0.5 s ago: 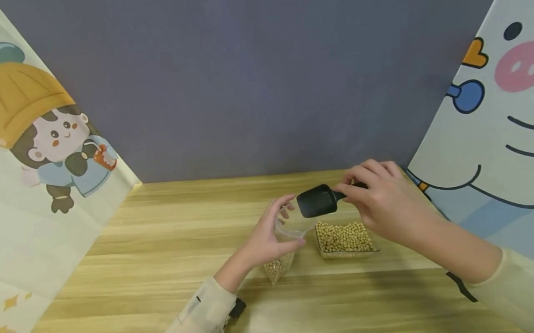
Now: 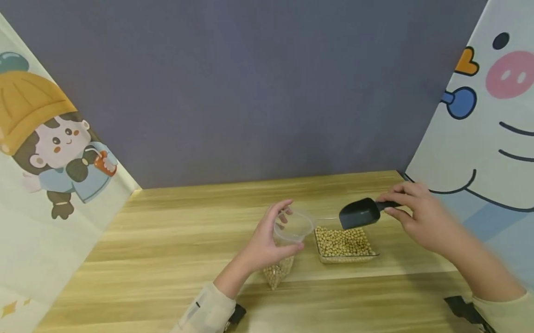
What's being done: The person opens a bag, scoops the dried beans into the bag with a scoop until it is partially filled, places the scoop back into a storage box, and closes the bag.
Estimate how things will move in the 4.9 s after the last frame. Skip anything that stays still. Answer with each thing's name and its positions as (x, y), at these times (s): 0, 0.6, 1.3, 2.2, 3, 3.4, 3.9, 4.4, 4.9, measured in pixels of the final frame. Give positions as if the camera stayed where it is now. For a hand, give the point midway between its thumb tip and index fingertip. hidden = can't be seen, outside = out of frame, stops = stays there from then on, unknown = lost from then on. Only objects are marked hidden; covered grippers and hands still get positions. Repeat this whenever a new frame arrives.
black plastic scoop: (365, 212) (366, 235) (353, 242) (358, 237) (308, 207) (352, 197) (371, 228) (367, 236) (360, 243)
right hand: (388, 208) (381, 230) (363, 242) (372, 236) (326, 201) (370, 195) (381, 224) (381, 231) (373, 243)

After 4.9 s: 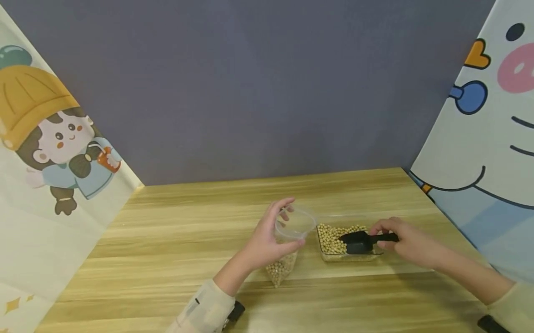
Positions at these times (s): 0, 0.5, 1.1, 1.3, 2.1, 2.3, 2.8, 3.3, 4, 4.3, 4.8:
black plastic scoop: (363, 241) (353, 242) (369, 226) (367, 206) (336, 207) (358, 212) (374, 223) (361, 232) (352, 238) (356, 237) (364, 232)
right hand: (377, 242) (369, 242) (386, 227) (384, 204) (354, 206) (381, 211) (388, 220) (380, 234) (366, 241) (371, 240) (383, 233)

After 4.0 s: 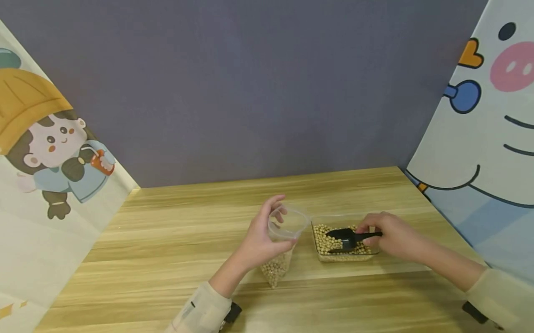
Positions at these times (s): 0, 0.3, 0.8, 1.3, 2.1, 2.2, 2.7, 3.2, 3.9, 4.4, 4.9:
black plastic scoop: (348, 239) (352, 237) (361, 232) (363, 204) (323, 198) (336, 194) (364, 228) (352, 239) (347, 241) (358, 232) (332, 194)
right hand: (362, 242) (367, 241) (379, 233) (382, 202) (344, 192) (359, 190) (382, 225) (368, 240) (363, 242) (377, 233) (353, 192)

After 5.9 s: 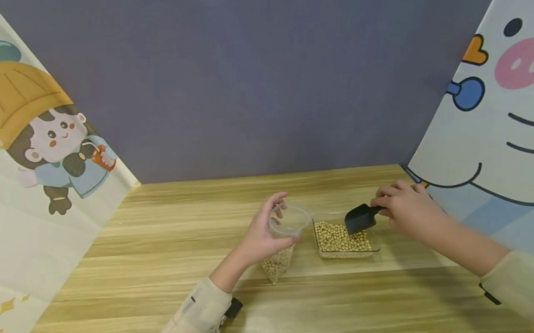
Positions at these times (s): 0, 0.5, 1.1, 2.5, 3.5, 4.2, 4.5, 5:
black plastic scoop: (364, 217) (352, 222) (343, 231) (340, 230) (308, 197) (353, 222) (347, 224) (337, 229)
right hand: (381, 213) (369, 221) (357, 231) (356, 231) (338, 186) (370, 220) (362, 223) (352, 227)

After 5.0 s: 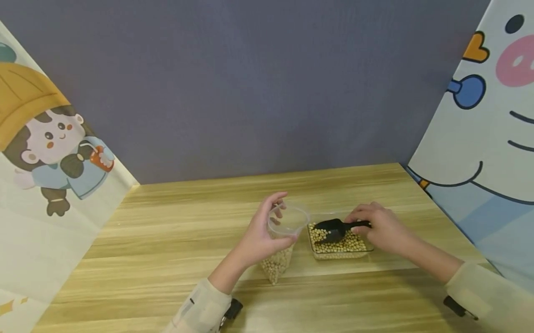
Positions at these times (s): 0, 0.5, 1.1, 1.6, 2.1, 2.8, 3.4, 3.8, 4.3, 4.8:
black plastic scoop: (336, 229) (337, 232) (356, 210) (310, 198) (340, 186) (351, 234) (338, 237) (345, 233) (356, 195) (306, 202)
right hand: (351, 228) (354, 232) (374, 210) (336, 187) (362, 184) (366, 231) (352, 236) (360, 233) (375, 194) (333, 193)

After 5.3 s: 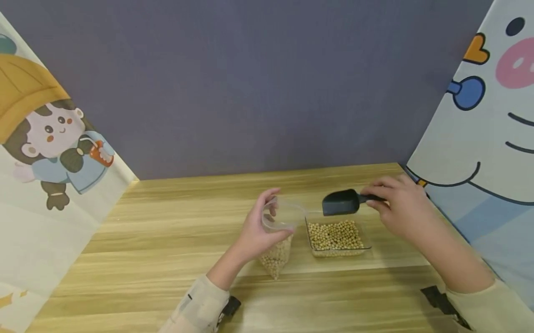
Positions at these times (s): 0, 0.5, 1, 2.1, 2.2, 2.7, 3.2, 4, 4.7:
black plastic scoop: (347, 202) (337, 234) (328, 239) stops
left hand: (290, 211) (283, 202) (291, 206) (252, 222) (253, 217) (251, 216) (249, 214) (257, 217) (259, 217)
right hand: (367, 201) (353, 232) (294, 219) (304, 211) (303, 207) (301, 216) (297, 205) (293, 218) (294, 218)

